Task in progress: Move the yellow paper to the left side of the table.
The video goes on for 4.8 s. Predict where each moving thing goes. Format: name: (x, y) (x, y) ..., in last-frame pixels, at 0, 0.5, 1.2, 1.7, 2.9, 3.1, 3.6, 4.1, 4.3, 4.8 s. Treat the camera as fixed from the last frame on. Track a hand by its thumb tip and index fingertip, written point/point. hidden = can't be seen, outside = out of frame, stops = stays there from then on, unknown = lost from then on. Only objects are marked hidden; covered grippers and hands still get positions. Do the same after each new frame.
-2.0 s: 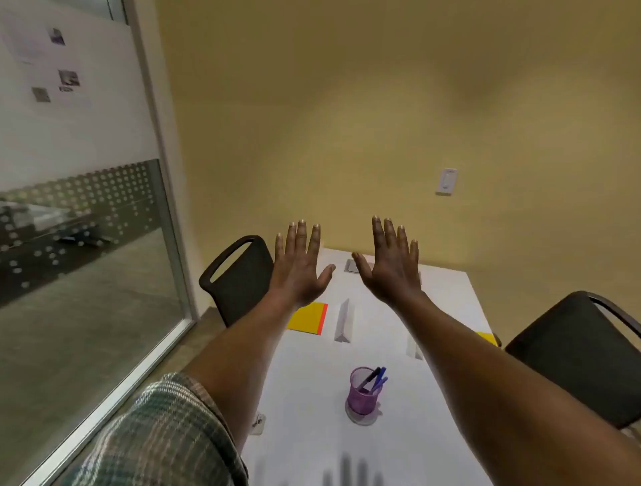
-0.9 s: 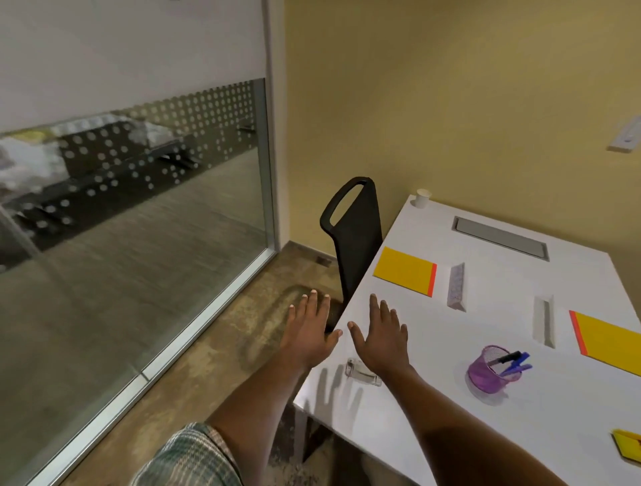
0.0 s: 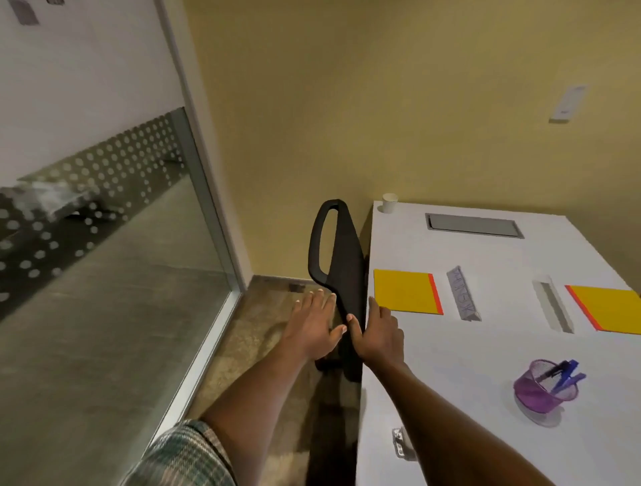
yellow paper with red edge: (408, 292) (408, 292) (408, 292) (408, 292) (404, 284) (406, 271) (425, 236) (437, 219) stops
left hand: (345, 320)/(332, 288) (378, 289)/(379, 264) (360, 236)/(370, 225) (379, 238)/(389, 232) (402, 260)/(400, 264) (403, 247)/(405, 249) (422, 212)/(427, 213) (435, 200)/(436, 203) (437, 202)/(434, 202) (438, 209)/(440, 207)
right hand: (349, 313)/(373, 296) (385, 283)/(409, 282) (373, 250)/(397, 261) (394, 255)/(415, 272) (399, 272)/(406, 291) (404, 263)/(405, 281) (420, 233)/(424, 243) (432, 215)/(441, 223) (433, 213)/(442, 227) (430, 217)/(440, 231)

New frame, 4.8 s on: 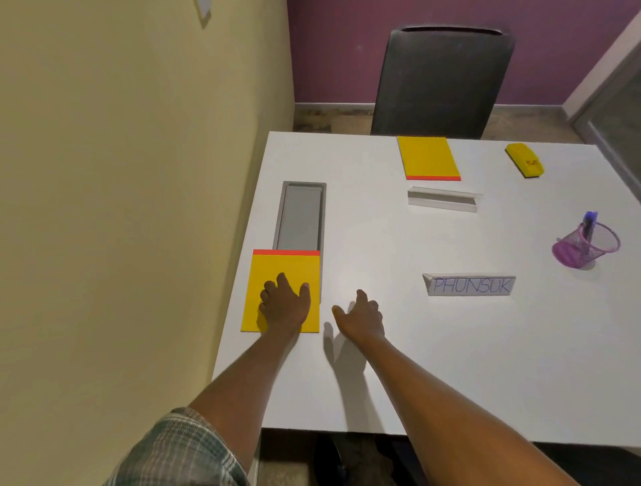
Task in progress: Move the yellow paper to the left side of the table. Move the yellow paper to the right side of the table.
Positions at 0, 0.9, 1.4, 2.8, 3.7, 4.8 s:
left hand: (304, 283)/(279, 276) outside/(591, 343) outside outside outside outside/(621, 44)
right hand: (338, 305)/(362, 292) outside outside outside outside outside

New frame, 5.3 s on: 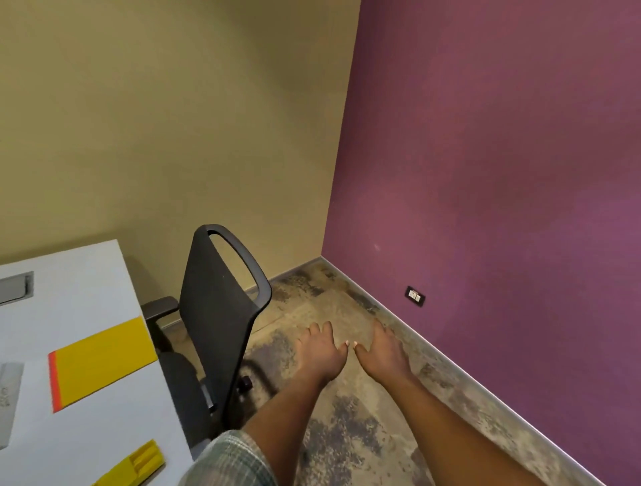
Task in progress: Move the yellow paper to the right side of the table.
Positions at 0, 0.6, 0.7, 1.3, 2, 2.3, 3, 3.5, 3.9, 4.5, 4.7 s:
yellow paper with red edge: (102, 362) (102, 362) (102, 362) (102, 362) (102, 362) (102, 362) (102, 362) (102, 362) (103, 358) (124, 350) (119, 343)
left hand: (346, 335)/(327, 326) (316, 239)/(301, 236) (307, 230)/(293, 228) (241, 201)/(223, 204) (152, 224)/(133, 235) (138, 238)/(120, 254) (139, 296)/(132, 323) (141, 326)/(137, 355) (136, 336)/(136, 364) (160, 343)/(154, 360) (152, 340)/(142, 356)
right hand: (354, 335)/(374, 313) (322, 244)/(333, 230) (314, 233)/(324, 220) (254, 197)/(253, 184) (166, 208)/(153, 198) (148, 216)/(126, 210) (140, 268)/(110, 270) (145, 301)/(116, 306) (140, 312)/(112, 320) (133, 309)/(114, 316) (124, 305)/(116, 312)

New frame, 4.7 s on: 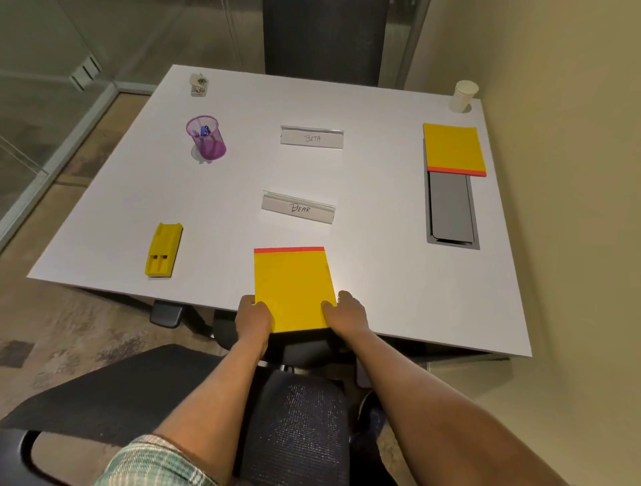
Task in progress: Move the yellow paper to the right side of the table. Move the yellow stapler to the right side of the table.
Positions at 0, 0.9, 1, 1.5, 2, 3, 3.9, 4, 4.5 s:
yellow paper with red edge: (294, 289) (439, 263) (452, 265) (469, 273) stops
yellow stapler: (163, 250) (163, 250) (163, 250) (163, 250) (163, 250) (163, 250) (163, 259) (174, 254) (269, 246)
left hand: (257, 311)/(255, 299) (404, 282)/(402, 266) (415, 283)/(414, 268) (430, 287)/(427, 271) (419, 282)/(409, 270) (264, 303)/(232, 268) (261, 305)/(234, 274) (262, 306)/(234, 273) (271, 296)/(239, 263)
right hand: (327, 304)/(338, 299) (476, 290)/(481, 283) (487, 292)/(493, 286) (503, 297)/(512, 291) (483, 286)/(500, 279) (250, 266)/(256, 255) (171, 250)/(158, 236) (182, 257)/(170, 235) (270, 259)/(282, 243)

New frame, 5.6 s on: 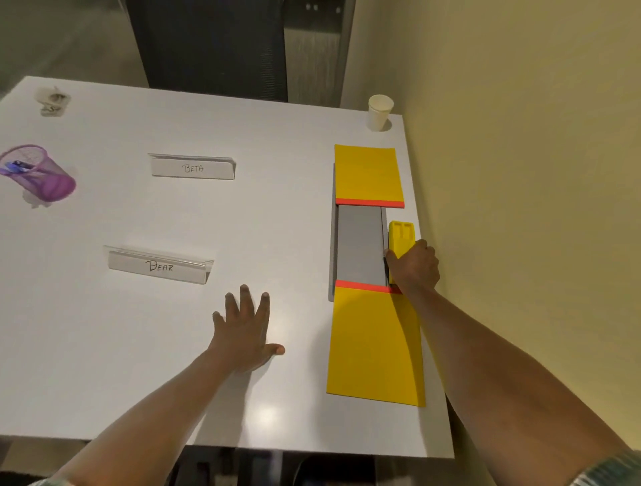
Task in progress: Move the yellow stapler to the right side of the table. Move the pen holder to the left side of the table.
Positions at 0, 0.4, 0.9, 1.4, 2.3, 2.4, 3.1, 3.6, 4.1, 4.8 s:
left hand: (283, 345)/(261, 292) (283, 345)/(262, 293) (271, 337)/(248, 293) outside unknown
right hand: (386, 250)/(416, 249) (394, 248)/(422, 249) (358, 259)/(389, 246) (32, 392)/(105, 335) unknown

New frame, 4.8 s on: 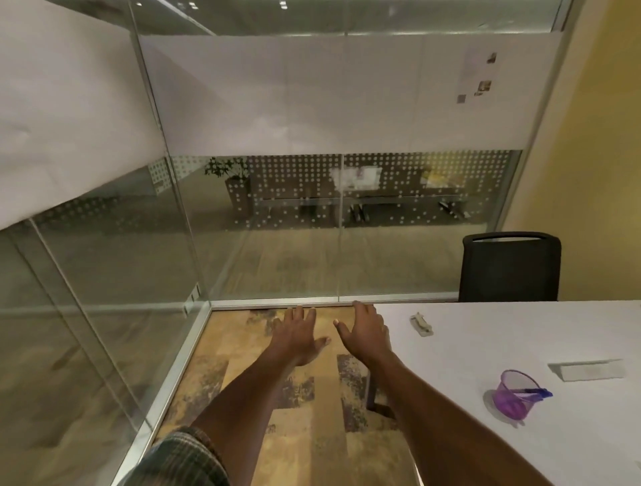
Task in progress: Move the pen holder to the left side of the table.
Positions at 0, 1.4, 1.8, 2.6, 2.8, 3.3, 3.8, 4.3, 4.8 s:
left hand: (329, 337)/(311, 307) (356, 224)/(354, 212) (380, 211)/(379, 201) (438, 207)/(446, 201) (458, 211)/(469, 206) (519, 230)/(538, 227) (551, 266)/(579, 273) (534, 293)/(559, 307) (551, 319)/(576, 330)
right hand: (336, 321)/(354, 306) (361, 219)/(374, 220) (384, 205)/(397, 204) (443, 197)/(458, 200) (463, 200)/(479, 205) (524, 222)/(541, 229) (560, 258)/(571, 272) (530, 293)/(528, 307) (519, 344)/(512, 356)

